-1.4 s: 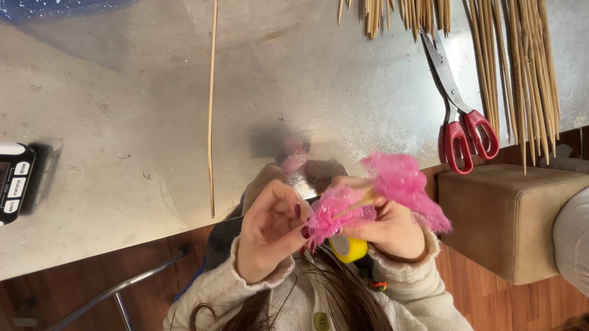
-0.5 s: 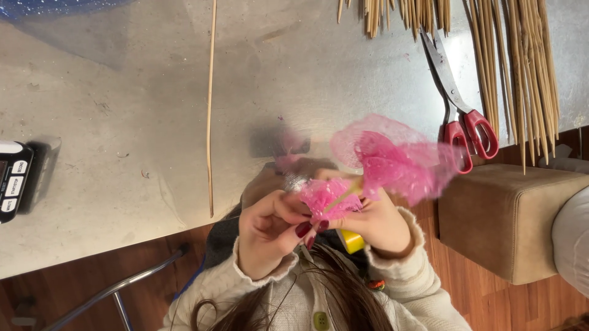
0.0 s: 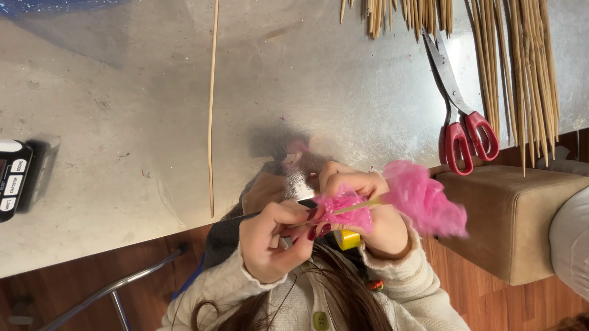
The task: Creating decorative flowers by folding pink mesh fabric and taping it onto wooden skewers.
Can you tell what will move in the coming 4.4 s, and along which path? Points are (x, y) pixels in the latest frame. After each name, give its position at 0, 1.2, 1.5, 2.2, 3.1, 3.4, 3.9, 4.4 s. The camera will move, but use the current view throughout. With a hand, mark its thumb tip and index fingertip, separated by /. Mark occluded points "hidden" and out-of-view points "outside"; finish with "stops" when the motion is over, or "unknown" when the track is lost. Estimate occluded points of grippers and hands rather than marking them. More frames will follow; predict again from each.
skewer with pink mesh flowers: (348, 209) (332, 196) (336, 209) (340, 195) (332, 198) (340, 221) (350, 208) (333, 192)
yellow tape roll: (347, 238) (342, 234) (345, 243) (349, 239) (347, 214) (367, 249) (354, 238) (355, 212)
left hand: (314, 232)/(304, 224) (301, 214)/(306, 205) (304, 221)/(304, 218) (315, 225)/(302, 202) (304, 228)/(304, 223) (312, 242)/(328, 236) (307, 230)/(297, 232) (324, 231)/(317, 201)
right hand: (325, 221)/(328, 216) (320, 197)/(322, 200) (315, 210)/(307, 193) (325, 204)/(331, 206) (319, 235)/(313, 209) (330, 243)/(340, 245) (324, 229)/(341, 226) (315, 207)/(316, 200)

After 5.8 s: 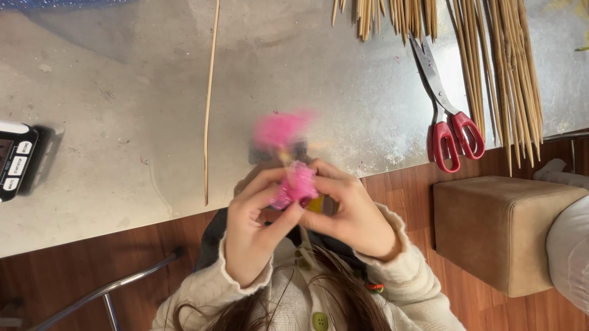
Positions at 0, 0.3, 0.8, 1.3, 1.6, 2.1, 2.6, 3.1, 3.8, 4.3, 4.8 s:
skewer with pink mesh flowers: (295, 186) (283, 182) (277, 174) (300, 161) (292, 153) (289, 162) (291, 163) (295, 161) (268, 151) (287, 165) (260, 158)
yellow tape roll: (316, 202) (329, 203) (398, 164) (384, 136) stops
red-handled scissors: (445, 106) (445, 106) (445, 106) (445, 106) (447, 107) (452, 215) (341, 228) (337, 225) (338, 227) (438, 245) (444, 110)
left hand: (305, 203)/(309, 189) (290, 199)/(301, 190) (292, 190)/(291, 175) (316, 177)/(315, 172) (303, 170)/(302, 159) (305, 181)/(294, 171) (307, 182)/(298, 173) (307, 183)/(295, 161) (281, 170)/(270, 159) (281, 180)/(275, 183) (254, 163)/(266, 180)
right hand: (289, 213)/(287, 199) (314, 219)/(332, 185) (427, 157)/(406, 160) (371, 161)/(396, 135) (450, 149)/(479, 135) (440, 231)/(469, 217) (349, 271)/(356, 248) (329, 266)/(353, 248) (372, 260)/(352, 248) (420, 240)/(412, 221) (451, 147)/(470, 132)

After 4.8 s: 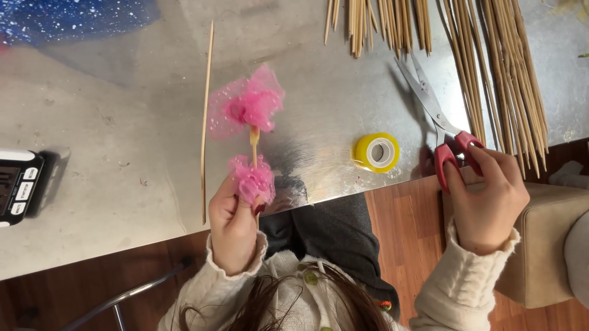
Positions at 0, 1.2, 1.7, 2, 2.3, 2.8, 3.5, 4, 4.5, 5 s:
skewer with pink mesh flowers: (254, 178) (296, 185) (301, 185) (313, 183) (320, 177) (308, 168) (304, 159) (281, 180) (259, 169) (253, 178)
left hand: (247, 184)/(260, 199) (296, 192)/(306, 207) (301, 190)/(326, 200) (313, 194)/(322, 220) (315, 188)/(337, 188) (299, 184)/(308, 187) (292, 180)/(302, 179) (284, 202)/(290, 206) (258, 187)/(262, 210) (239, 202)/(257, 223)
right hand: (451, 160)/(469, 145) (299, 235)/(292, 231) (299, 241)/(294, 242) (298, 242)/(299, 257) (302, 243)/(297, 246) (297, 247)/(289, 247) (299, 240)/(292, 246) (293, 259)/(296, 267) (277, 246)/(275, 249) (272, 246)/(266, 243)

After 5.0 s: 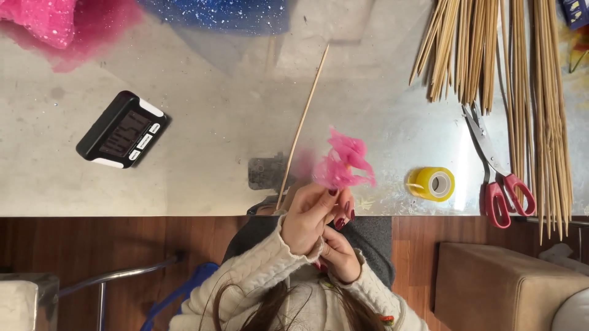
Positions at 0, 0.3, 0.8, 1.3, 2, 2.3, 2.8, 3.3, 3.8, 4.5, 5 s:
skewer with pink mesh flowers: (337, 175) (328, 193) (311, 154) (300, 110) (272, 75) (267, 76) stops
bare wooden skewer: (300, 127) (300, 127) (300, 127) (300, 127) (300, 127) (298, 132) (293, 142) (324, 161) (317, 185) (343, 195) (321, 173)
left hand: (337, 189)/(343, 212) (331, 213)/(331, 217) (316, 185)/(340, 180) (297, 159)/(288, 170) (271, 122)/(250, 144) (260, 126)/(259, 132) (312, 158)/(319, 144) (342, 170)/(346, 170) (330, 164)/(333, 154) (365, 187)/(370, 176) (316, 149)/(317, 152)
right hand: (318, 245)/(309, 242) (315, 248)/(311, 250) (299, 261)/(305, 272) (361, 252)/(350, 249) (280, 208)/(280, 188) (302, 220)/(293, 211) (346, 241)/(343, 226) (352, 210)/(329, 212) (339, 220)/(322, 229) (358, 231)/(346, 243) (399, 232)/(392, 224)

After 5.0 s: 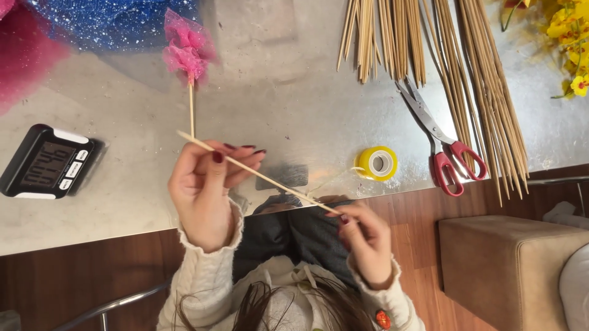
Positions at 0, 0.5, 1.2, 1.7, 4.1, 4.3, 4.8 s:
bare wooden skewer: (259, 174) (188, 189) (223, 115) (234, 120) stops
pink glitter mesh piece: hidden hidden hidden hidden outside (135, 217) (319, 192)
small bunch of pink mesh pieces: hidden hidden hidden hidden outside (193, 204) (251, 199)
left hand: (223, 153)/(227, 155) (167, 193)/(157, 199) (223, 181)/(205, 198) outside unknown
right hand: (344, 220)/(334, 213) (390, 209)/(370, 201) (302, 239)/(288, 243) (290, 240)/(278, 245) (282, 242)/(271, 248) (288, 259)/(277, 232) (338, 198)/(335, 190)

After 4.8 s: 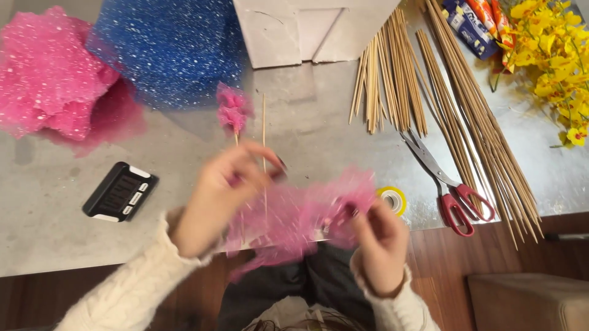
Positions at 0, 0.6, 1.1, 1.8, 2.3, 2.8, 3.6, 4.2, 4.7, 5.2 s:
yellow tape roll: (391, 200) (391, 200) (391, 200) (391, 200) (396, 211) (399, 276) hidden hidden hidden hidden
pink glitter mesh piece: (336, 207) (385, 175) (403, 177) (431, 220) (397, 237) (408, 303) (399, 265) (353, 229) (338, 204) (337, 210)
small bunch of pink mesh pieces: (274, 225) (289, 215) (263, 194) (190, 165) stops
left hand: (270, 181)/(277, 163) (321, 226)/(324, 190) (256, 188)/(260, 180) (294, 212)/(284, 193) (332, 206)/(331, 206) (392, 207)/(401, 217) (357, 223)/(366, 214) (337, 221)/(334, 217) (307, 217)/(304, 200) (311, 236)/(323, 229)
right hand: (352, 211)/(349, 205) (401, 188)/(384, 190) (410, 190)/(397, 175) (426, 225)/(462, 208) (392, 234)/(398, 219) (400, 293)/(406, 291) (428, 272)/(412, 253) (378, 234)/(384, 239) (388, 202)/(392, 192) (365, 233)/(374, 217)

